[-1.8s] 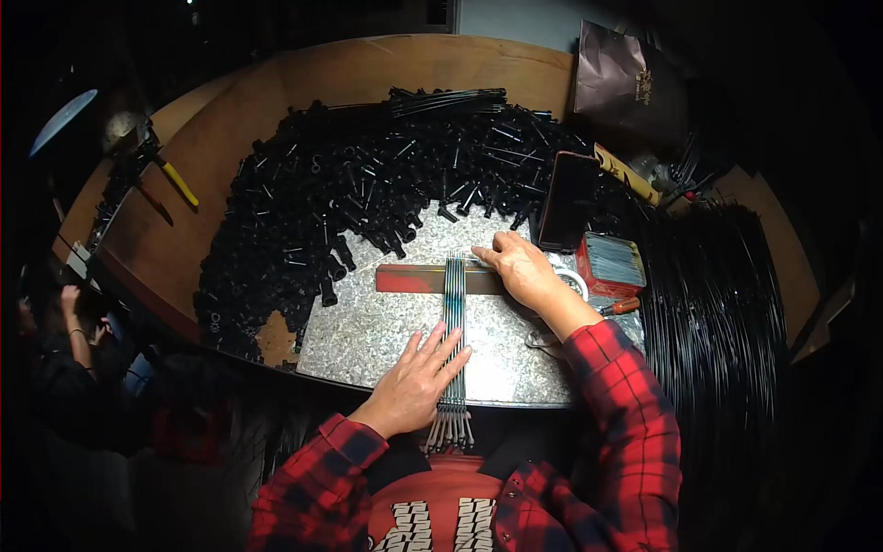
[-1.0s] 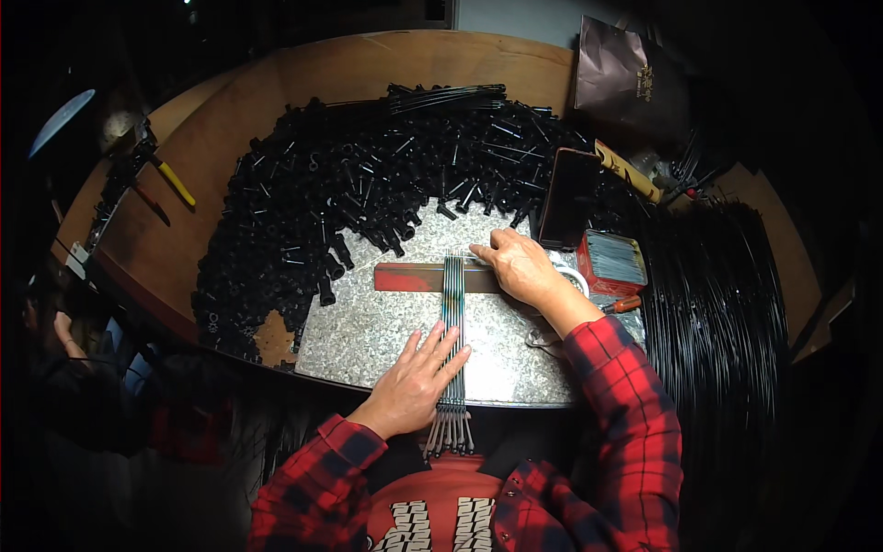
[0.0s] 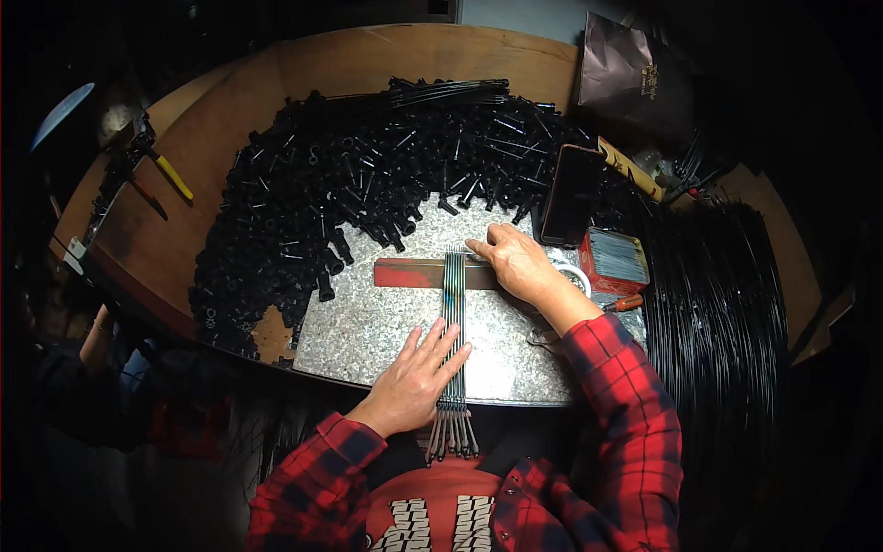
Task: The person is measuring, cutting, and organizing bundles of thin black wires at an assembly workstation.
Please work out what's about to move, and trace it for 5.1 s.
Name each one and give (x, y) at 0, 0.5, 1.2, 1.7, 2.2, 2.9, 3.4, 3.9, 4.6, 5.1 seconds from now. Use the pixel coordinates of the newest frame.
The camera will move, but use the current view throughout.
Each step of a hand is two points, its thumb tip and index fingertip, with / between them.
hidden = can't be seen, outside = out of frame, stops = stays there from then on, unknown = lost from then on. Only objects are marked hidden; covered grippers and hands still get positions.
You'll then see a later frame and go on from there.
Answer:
bundle of thin black ribs: (454, 344) (453, 346) (452, 344) (437, 359) (445, 354) (442, 356) (444, 353) (444, 348) (739, 350) (439, 382)
thin silver tie wire: hidden hidden hidden hidden (508, 404) (499, 407) (529, 413) (446, 445) (487, 423) (500, 416)
left hand: (461, 400)/(465, 346) (457, 392)/(465, 346) (450, 406)/(467, 346) (484, 465)/(507, 402) (487, 424)/(495, 398) (487, 430)/(494, 408) (509, 446)/(516, 412) (502, 452)/(514, 405) (542, 420)/(535, 388) (360, 324)/(375, 328)
right hand: (493, 255)/(471, 239) (486, 255)/(461, 238) (627, 262)/(629, 256) (602, 267)/(606, 266) (562, 413)/(530, 402) (560, 413)/(518, 405) (575, 420)/(557, 398) (503, 446)/(484, 425) (837, 148)/(806, 84) (433, 446)/(417, 433)

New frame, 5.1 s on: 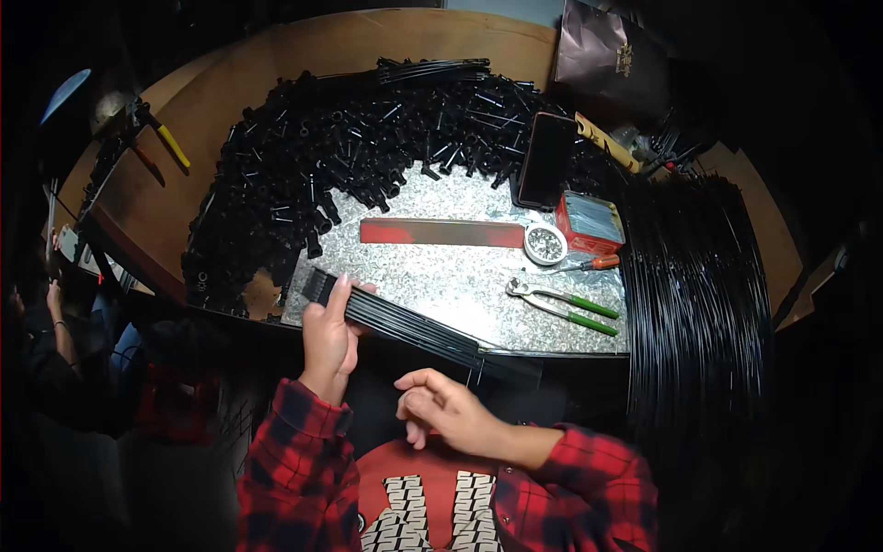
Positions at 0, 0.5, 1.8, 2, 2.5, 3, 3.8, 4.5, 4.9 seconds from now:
bundle of thin black ribs: (421, 333) (475, 307) (467, 337) (459, 336) (457, 332) (450, 337) (442, 332) stops
thin silver tie wire: (480, 366) hidden hidden hidden hidden hidden (432, 314) (419, 314) (421, 313)
short black plastic hub: hidden hidden hidden hidden hidden (324, 224) (390, 294) (404, 293) (408, 292)
left hand: (347, 277)/(360, 282) (419, 357)/(442, 356) (362, 235)/(343, 204) (291, 219)/(282, 215) (283, 214)/(280, 208) (329, 231)/(329, 214) (387, 295)/(392, 272) (396, 296)/(406, 272) (399, 294)/(410, 271)
right hand: (415, 391)/(401, 381) (523, 277)/(489, 287) (448, 332)/(446, 342) (445, 333)/(445, 343) (444, 331)/(444, 339) (440, 338)/(439, 347) (428, 337)/(427, 348) (426, 337)/(421, 350) (425, 337)/(420, 343)

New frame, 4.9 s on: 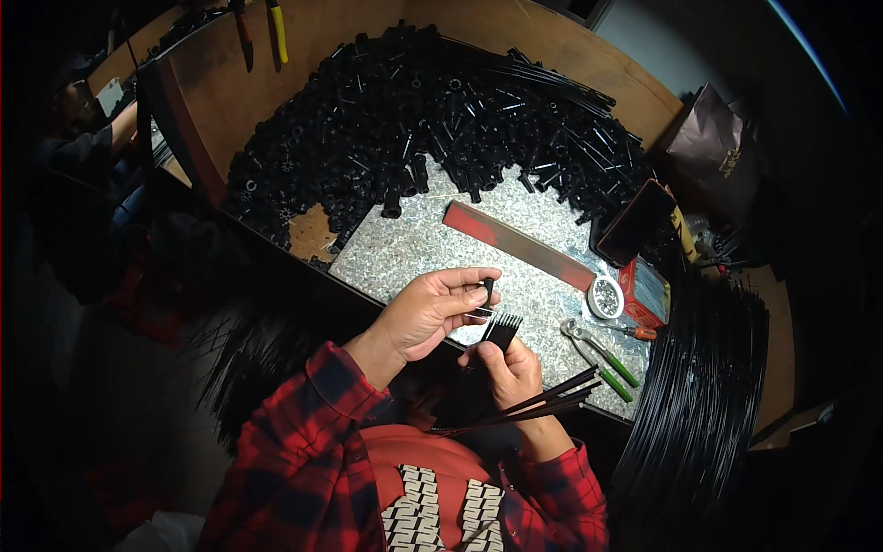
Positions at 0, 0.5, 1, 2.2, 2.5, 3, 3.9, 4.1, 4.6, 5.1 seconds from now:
bundle of thin black ribs: (495, 341) (493, 339) (493, 338) (490, 354) (488, 344) (489, 340) (476, 335) stops
thin silver tie wire: (486, 317) (482, 317) (477, 315) (488, 324) (504, 320) (504, 317) (489, 313) stops
short black plastic hub: (487, 294) (490, 298) (491, 297) (498, 316) (495, 308) (496, 305) (477, 302) (473, 304) (467, 307) hidden
long black plastic runner sleeve: hidden hidden (393, 201) (393, 201) (394, 191) (454, 217) (490, 246) (493, 248) (493, 256) (491, 271)
left hand: (480, 293)/(496, 273) (481, 296)/(500, 279) (477, 321)/(491, 303) (483, 335)/(495, 294) (397, 200)/(381, 185) (436, 228)/(435, 203) (470, 252)/(489, 229) (474, 254)/(495, 231) (474, 259)/(502, 241) (461, 309)/(489, 306)
right hand: (482, 344)/(470, 345) (479, 341)/(467, 330) (475, 340)/(468, 341) (478, 356)/(473, 356) (477, 350)/(472, 354) (477, 346)/(472, 353) (465, 342)/(459, 350) stops

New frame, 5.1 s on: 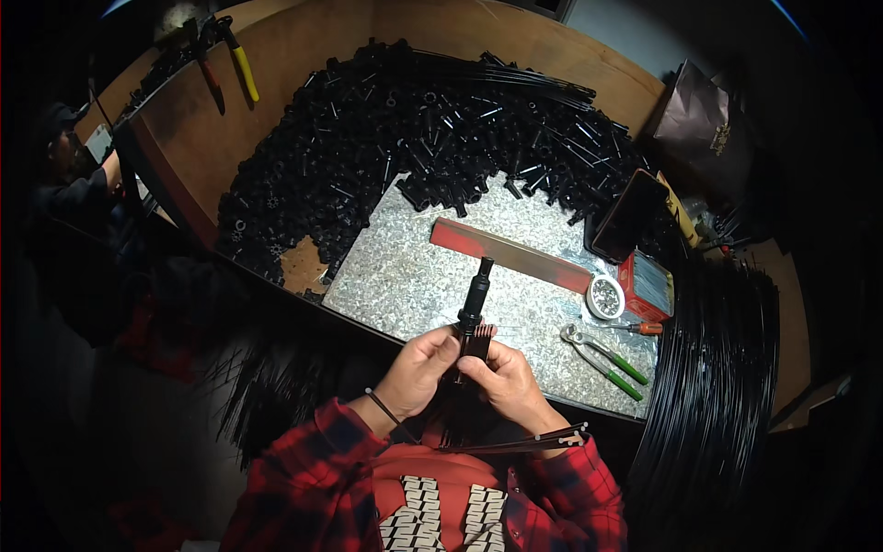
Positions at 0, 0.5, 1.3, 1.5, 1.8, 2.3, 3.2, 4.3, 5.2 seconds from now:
bundle of thin black ribs: (470, 353) (475, 355) (490, 362) (491, 362) (489, 363) (488, 360) (468, 370) (447, 381) (448, 381)
thin silver tie wire: (480, 328) (485, 334) (493, 338) (492, 338) (489, 337) (488, 335) hidden hidden (462, 332)
long black plastic runner sleeve: (477, 291) (479, 293) (488, 299) (484, 298) (482, 299) (481, 298) (474, 297) (455, 298) (464, 303)
left hand: (454, 330)/(484, 322) (463, 330)/(487, 323) (480, 343)/(506, 347) (479, 339)/(507, 348) (476, 338)/(507, 348) (475, 335)/(505, 347) (461, 332)/(488, 332) (430, 330)/(455, 318) (433, 333)/(459, 318)
right hand: (462, 359)/(459, 364) (466, 368)/(463, 369) (492, 308)/(501, 273) (489, 311)/(499, 276) (487, 308)/(501, 275) (484, 303)/(501, 273) (476, 347)/(486, 313) (450, 347)/(460, 346) (457, 345)/(446, 363)

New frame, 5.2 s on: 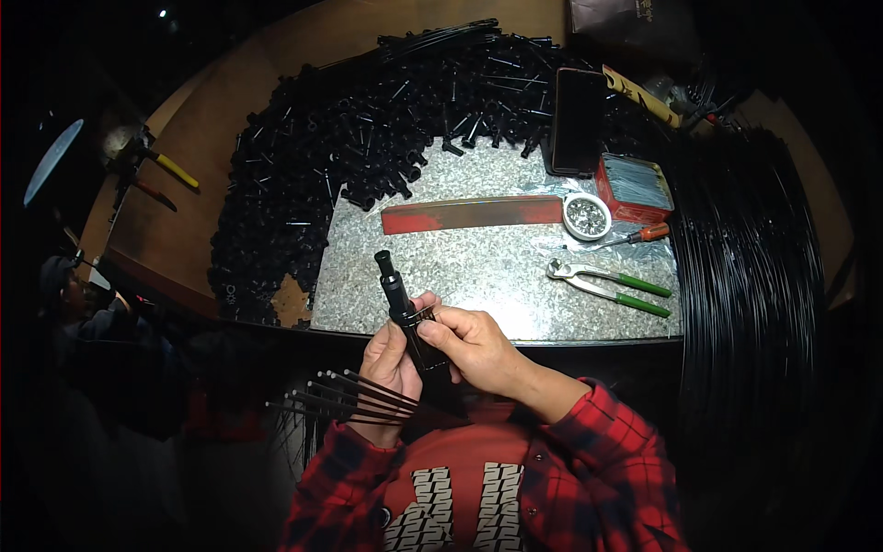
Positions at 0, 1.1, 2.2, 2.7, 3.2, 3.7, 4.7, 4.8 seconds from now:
left hand: (393, 323)/(418, 299) (394, 320)/(417, 295) (395, 319)/(423, 297) (408, 325)/(433, 299) (401, 323)/(425, 295) (406, 329)/(437, 304) (390, 325)/(432, 295) (386, 318)/(421, 287)

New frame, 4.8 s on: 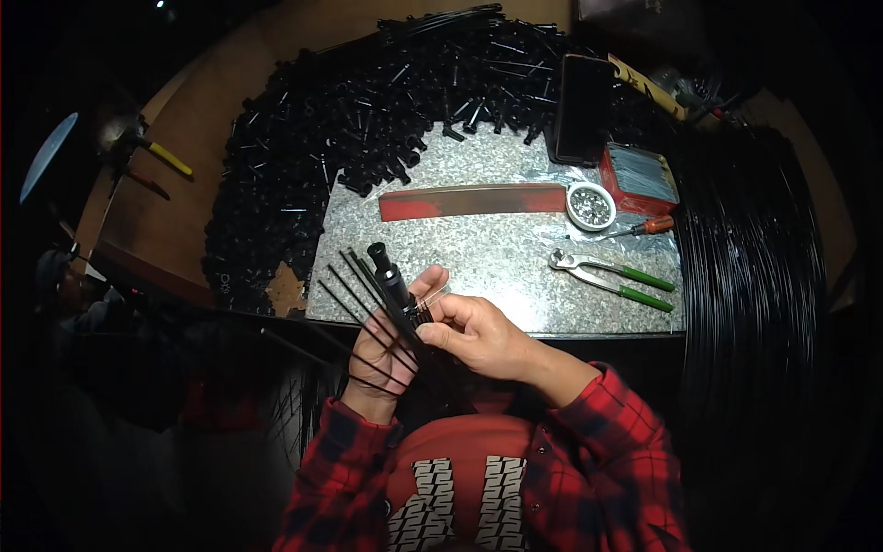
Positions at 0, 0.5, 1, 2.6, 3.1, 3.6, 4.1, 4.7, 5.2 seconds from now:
bundle of thin black ribs: (418, 359) (334, 341) (314, 340) (312, 320) (310, 318) (310, 318) (305, 323) (308, 341) (299, 331)
thin silver tie wire: (432, 295) (386, 312) (372, 322) (356, 322) (354, 321) (354, 321) (351, 325) (349, 330) hidden
long black plastic runner sleeve: (390, 279) (343, 271) (321, 294) (314, 307) (313, 306) (311, 306) (307, 311) (306, 330) (292, 318)
left hand: (385, 307)/(422, 276) (365, 322)/(357, 297) (347, 326)/(339, 323) (350, 322)/(330, 307) (348, 322)/(328, 305) (351, 325)/(331, 305) (351, 332)/(330, 313) (354, 335)/(337, 330) (346, 331)/(337, 323)
right hand: (416, 337)/(428, 343) (373, 328)/(393, 327) (363, 347)/(386, 340) (362, 333)/(371, 335) (361, 334)/(364, 331) (359, 333)/(364, 333) (357, 339)/(362, 336) (361, 347)/(376, 338) (552, 300)/(563, 277)

